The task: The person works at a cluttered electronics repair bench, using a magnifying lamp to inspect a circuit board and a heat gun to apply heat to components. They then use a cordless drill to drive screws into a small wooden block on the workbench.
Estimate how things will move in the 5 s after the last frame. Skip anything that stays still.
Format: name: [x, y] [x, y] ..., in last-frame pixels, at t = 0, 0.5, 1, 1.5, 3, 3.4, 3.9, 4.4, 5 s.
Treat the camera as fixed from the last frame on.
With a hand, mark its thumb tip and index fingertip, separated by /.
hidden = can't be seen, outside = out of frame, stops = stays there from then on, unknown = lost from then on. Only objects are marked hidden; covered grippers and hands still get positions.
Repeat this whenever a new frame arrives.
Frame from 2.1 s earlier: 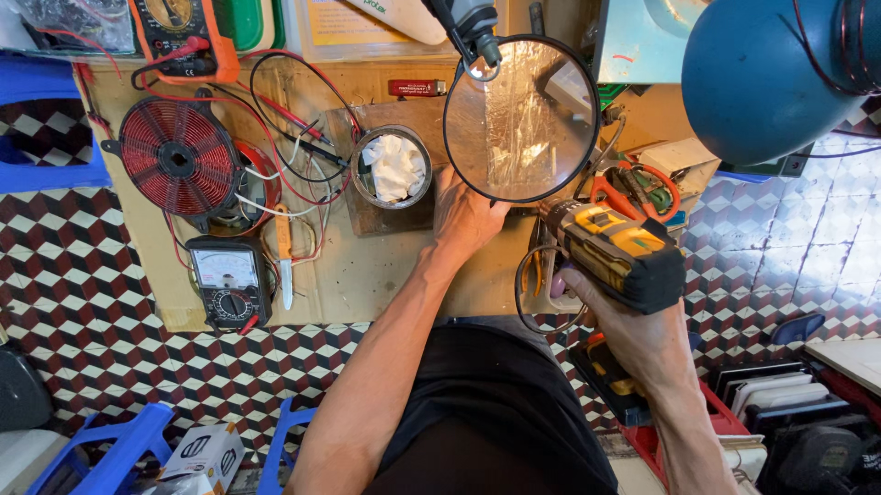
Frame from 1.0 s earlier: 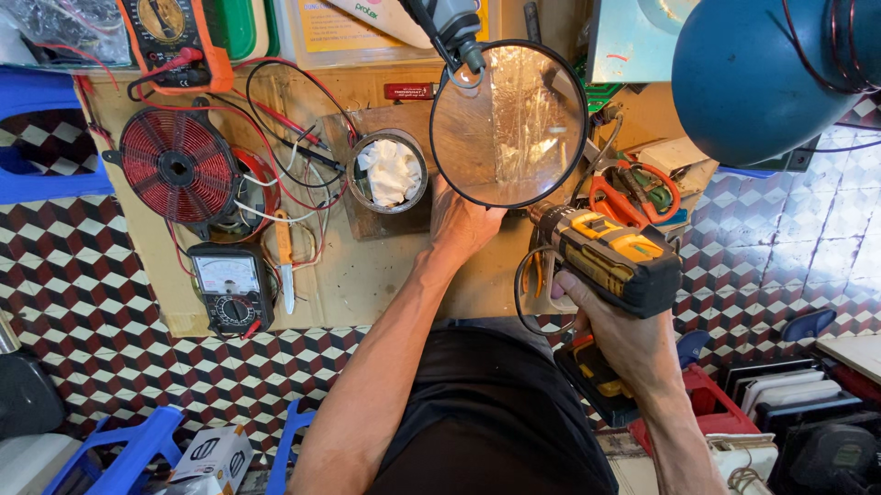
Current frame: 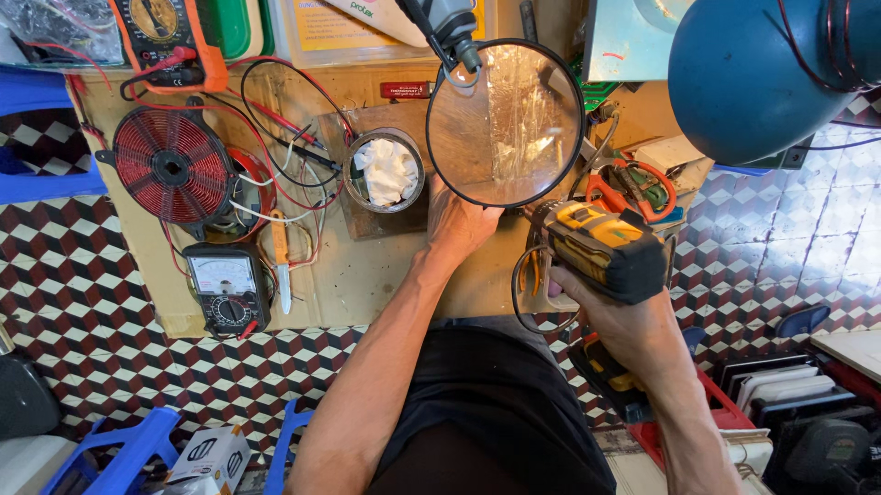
yellow and black cordless drill: [600, 247] [585, 239] [596, 236] [594, 237] [586, 246] [590, 245] [597, 243] [592, 238] [589, 241]
left hand: [503, 197]/[503, 177] [511, 196]/[500, 165] [511, 196]/[500, 160] [511, 198]/[500, 166] [507, 194]/[500, 161] [510, 196]/[499, 159] [509, 192]/[502, 166] [506, 191]/[504, 171] [506, 191]/[502, 174]
right hand: [549, 268]/[555, 273] [539, 263]/[548, 263] [550, 266]/[558, 253] [549, 266]/[558, 256] [536, 271]/[544, 247] [544, 276]/[553, 253] [551, 275]/[562, 263] [559, 271]/[563, 249] [556, 269]/[559, 246]

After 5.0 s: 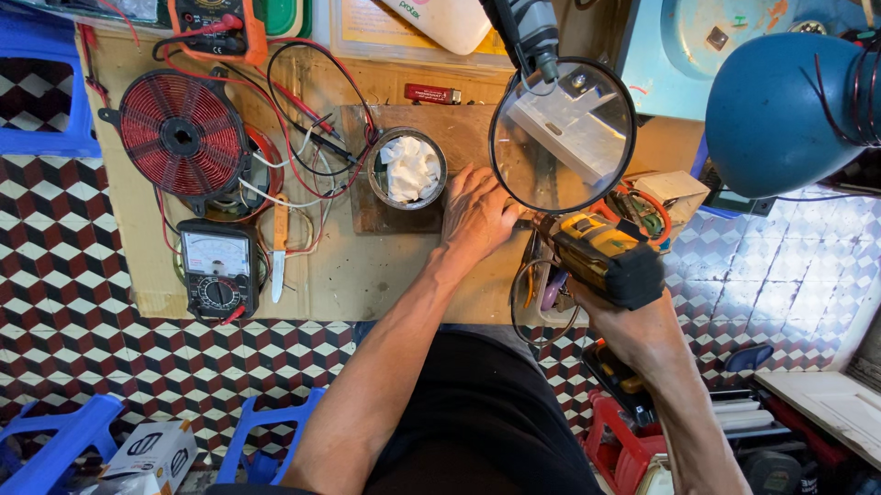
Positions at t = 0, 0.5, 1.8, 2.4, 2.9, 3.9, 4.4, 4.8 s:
yellow and black cordless drill: [604, 257] [635, 301] [623, 360] [605, 361] [627, 332] [619, 291] [617, 285] [612, 282]
left hand: [520, 203]/[517, 186] [520, 205]/[519, 180] [642, 383]/[602, 267] [617, 366]/[591, 283] [525, 228]/[521, 205] [529, 200]/[523, 185] stops
right hand: [571, 281]/[574, 260] [596, 330]/[609, 295] [588, 362]/[619, 325] [567, 365]/[590, 330] [584, 354]/[598, 333] [578, 312]/[583, 299] [578, 305]/[580, 294] [577, 302]/[579, 291]

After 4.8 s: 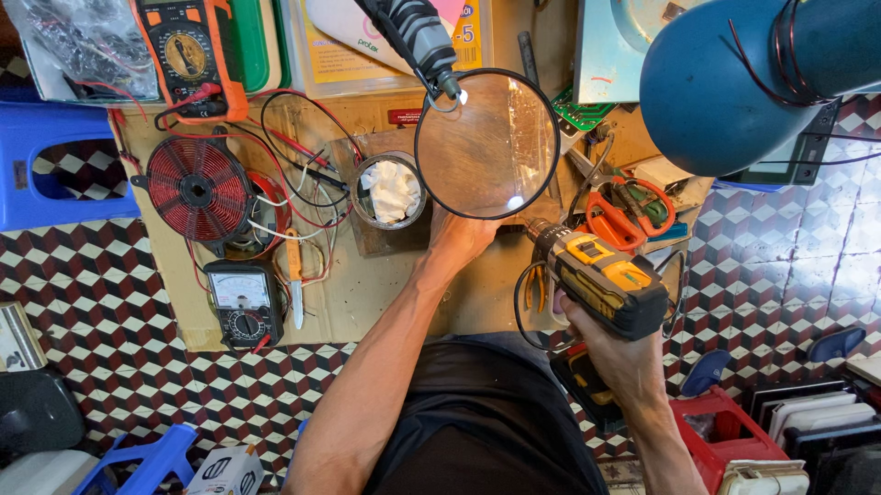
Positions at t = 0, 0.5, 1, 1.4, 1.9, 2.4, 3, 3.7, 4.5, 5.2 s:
yellow and black cordless drill: [600, 278] [597, 273] [592, 243] [587, 239] [577, 248] [580, 248] [584, 244] stops
right hand: [566, 302]/[569, 290] [564, 298]/[565, 292] [572, 271]/[567, 250] [558, 268]/[552, 236] [563, 280]/[562, 254] [559, 280]/[559, 251] [565, 273]/[565, 258] stops

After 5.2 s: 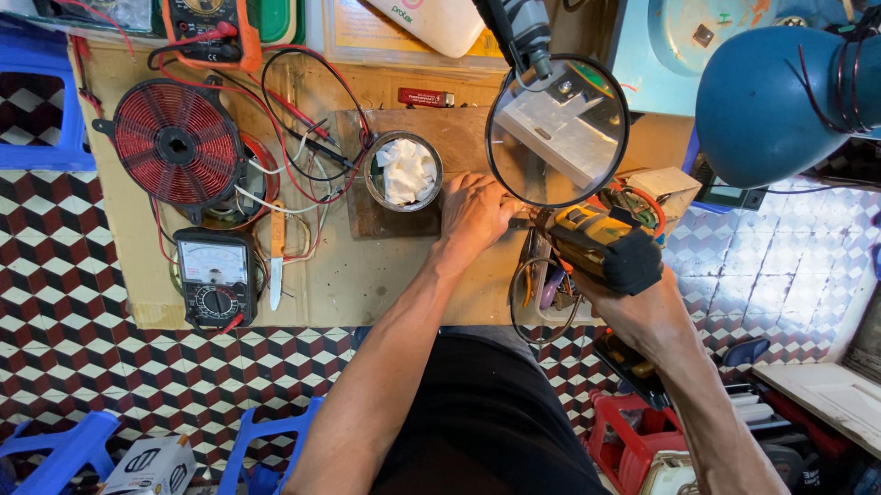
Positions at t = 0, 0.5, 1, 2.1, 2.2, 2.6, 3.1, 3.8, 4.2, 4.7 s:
yellow and black cordless drill: [603, 246] [609, 248] [612, 266] [619, 277] [616, 282] [620, 285] [607, 282] [615, 289] [623, 298] [632, 322]
left hand: [518, 204]/[512, 198] [515, 202]/[509, 194] [514, 204]/[509, 193] [512, 203]/[514, 184] [509, 200]/[516, 187] [514, 204]/[508, 193] [520, 201]/[509, 193] [514, 202]/[506, 180] [507, 219]/[498, 193] [505, 222]/[515, 210]
right hand: [576, 274]/[579, 262] [577, 277]/[581, 255] [579, 296]/[585, 278] [580, 303]/[582, 295] [578, 301]/[576, 297] [583, 301]/[579, 290] [572, 303]/[570, 294] [576, 310]/[573, 299] [582, 318]/[581, 301] [590, 339]/[591, 320]

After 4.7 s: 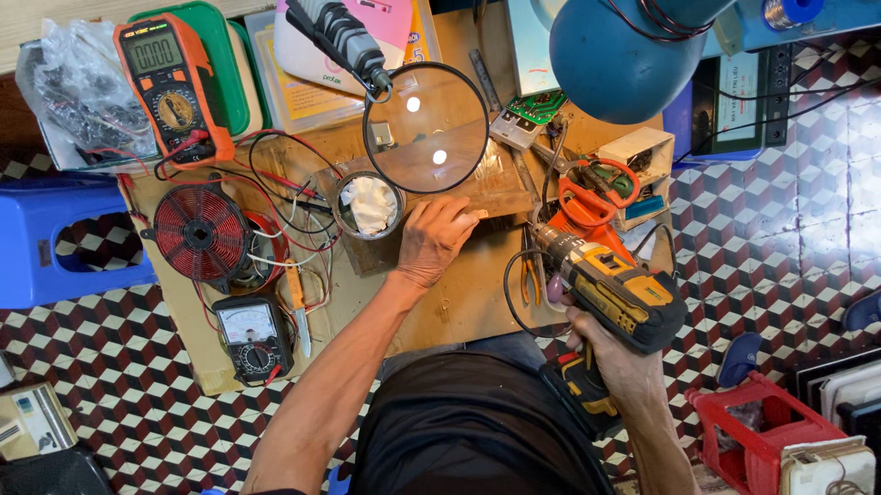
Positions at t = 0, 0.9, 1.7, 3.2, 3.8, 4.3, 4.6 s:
yellow and black cordless drill: [613, 286] [633, 298] [632, 302] [640, 311] [636, 286] [610, 269] [605, 263]
small tan circuit board piece: [478, 214] [488, 209] [503, 215] hidden [500, 207] stops
left hand: [474, 227]/[477, 214] [478, 212]/[483, 216] [492, 205]/[493, 201] [475, 211]/[471, 209] [499, 221]/[501, 211] [500, 205]/[489, 196] [505, 208]/[488, 197]
right hand: [574, 313]/[573, 295] [582, 322]/[580, 305] [580, 323]/[578, 314] [588, 330]/[586, 313] [590, 307]/[587, 293] [573, 293]/[569, 275] [571, 290]/[567, 272]

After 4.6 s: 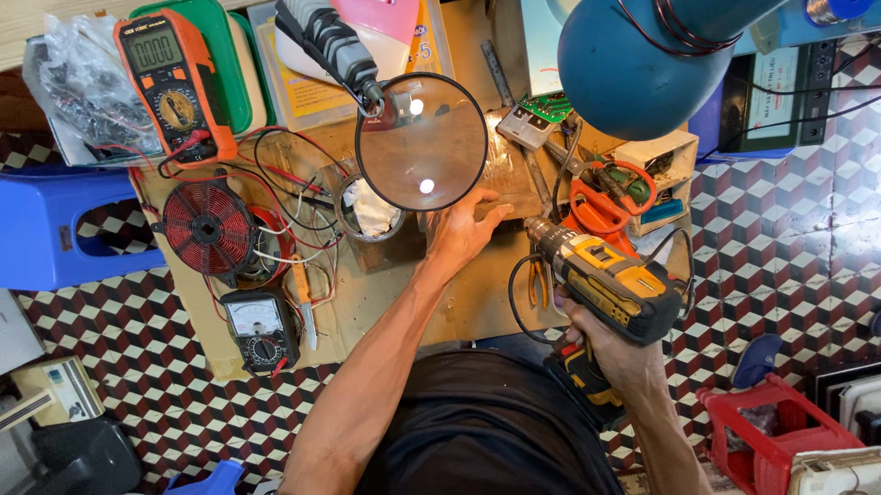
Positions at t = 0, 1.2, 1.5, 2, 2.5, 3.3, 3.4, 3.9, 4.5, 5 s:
yellow and black cordless drill: [608, 278] [599, 268] [599, 267] [580, 234] [577, 234] [571, 233] [572, 233] [579, 232] [585, 235] [585, 236]
small tan circuit board piece: [501, 206] [500, 208] [501, 209] [510, 212] [511, 216] stops
left hand: [508, 211]/[491, 198] [509, 209]/[494, 196] [509, 212]/[492, 198] [507, 210]/[490, 197] [511, 213]/[490, 187] [509, 214]/[490, 186] stops
right hand: [571, 304]/[568, 285] [564, 294]/[560, 286] [568, 294]/[564, 285] [554, 267]/[553, 240] [550, 268]/[550, 242] [546, 266]/[549, 236] [547, 268]/[551, 238] [553, 267]/[558, 249] [556, 271]/[565, 256] [557, 271]/[566, 255]

